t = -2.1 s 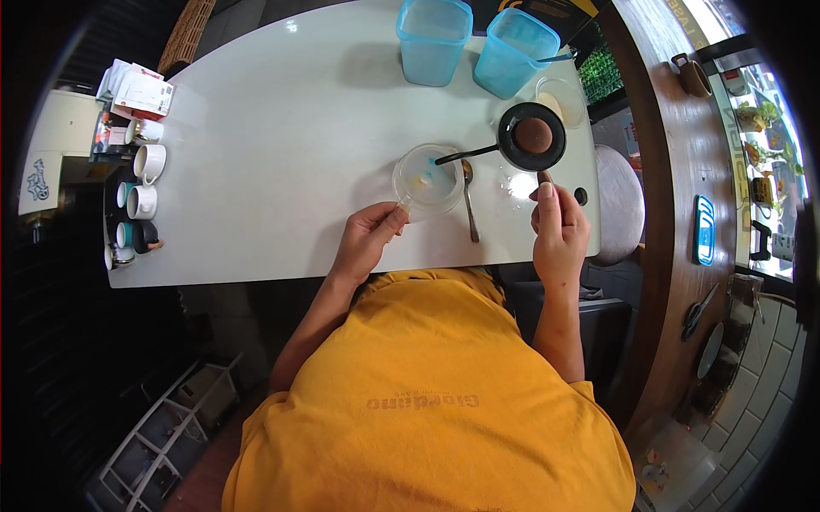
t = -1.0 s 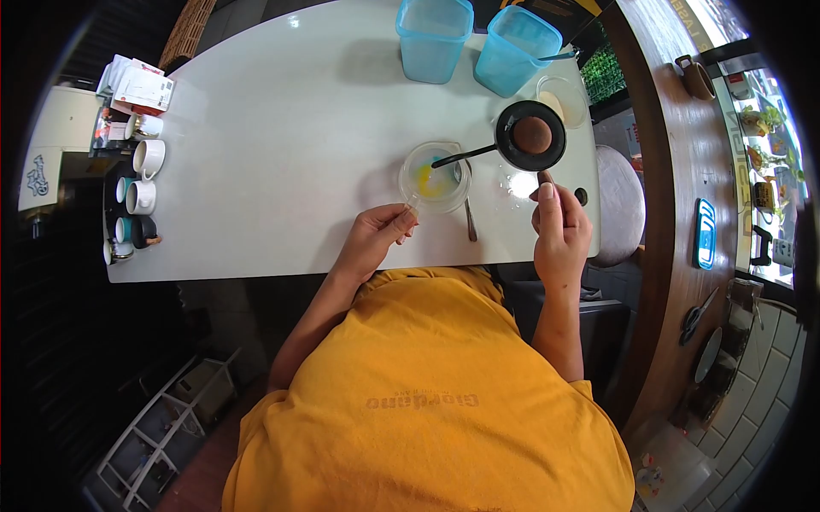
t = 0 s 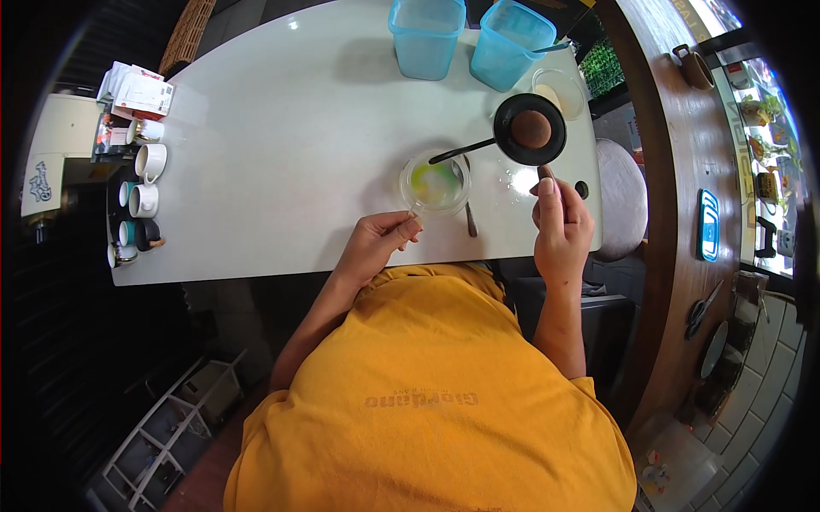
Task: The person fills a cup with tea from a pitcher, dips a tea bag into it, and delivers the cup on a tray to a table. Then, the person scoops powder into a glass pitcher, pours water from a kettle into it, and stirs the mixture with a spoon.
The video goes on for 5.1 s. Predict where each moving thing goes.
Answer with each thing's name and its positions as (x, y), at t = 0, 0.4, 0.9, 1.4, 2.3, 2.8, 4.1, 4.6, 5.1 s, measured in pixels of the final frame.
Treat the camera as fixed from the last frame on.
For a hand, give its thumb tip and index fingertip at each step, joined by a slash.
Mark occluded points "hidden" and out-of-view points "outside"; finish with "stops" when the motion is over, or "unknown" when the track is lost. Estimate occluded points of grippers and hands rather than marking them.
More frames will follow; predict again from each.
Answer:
small glass pitcher: (434, 184) (435, 177) (428, 179) (425, 165) (428, 170) (437, 175) (434, 196) (429, 179) (435, 183)

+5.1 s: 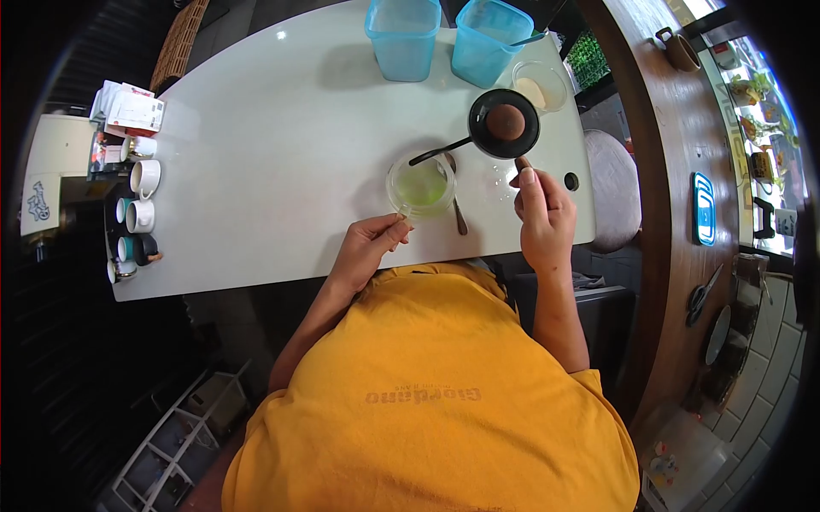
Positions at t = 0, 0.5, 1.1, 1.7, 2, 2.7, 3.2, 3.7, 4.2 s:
small glass pitcher: (420, 183) (398, 168) (398, 168) (395, 165) stops
black gooseneck kettle with wooden handle: (504, 125) (530, 164) stops
metal spoon: (456, 200) (456, 200) (456, 200) (465, 189) (495, 154) (403, 147) (403, 168) (390, 173) (393, 175)
left hand: (404, 227)/(413, 229) (379, 208)/(389, 209) (372, 203)/(379, 209) (377, 201)/(383, 209) (377, 201)/(382, 211) (375, 208)/(379, 206) stops
right hand: (527, 175)/(512, 175) (545, 202)/(526, 211) (551, 204)/(551, 206) (465, 212)/(475, 216) (505, 176)/(510, 171) (405, 154)/(404, 144) (400, 157)/(398, 150) (391, 165)/(391, 159) (393, 166)/(392, 159)

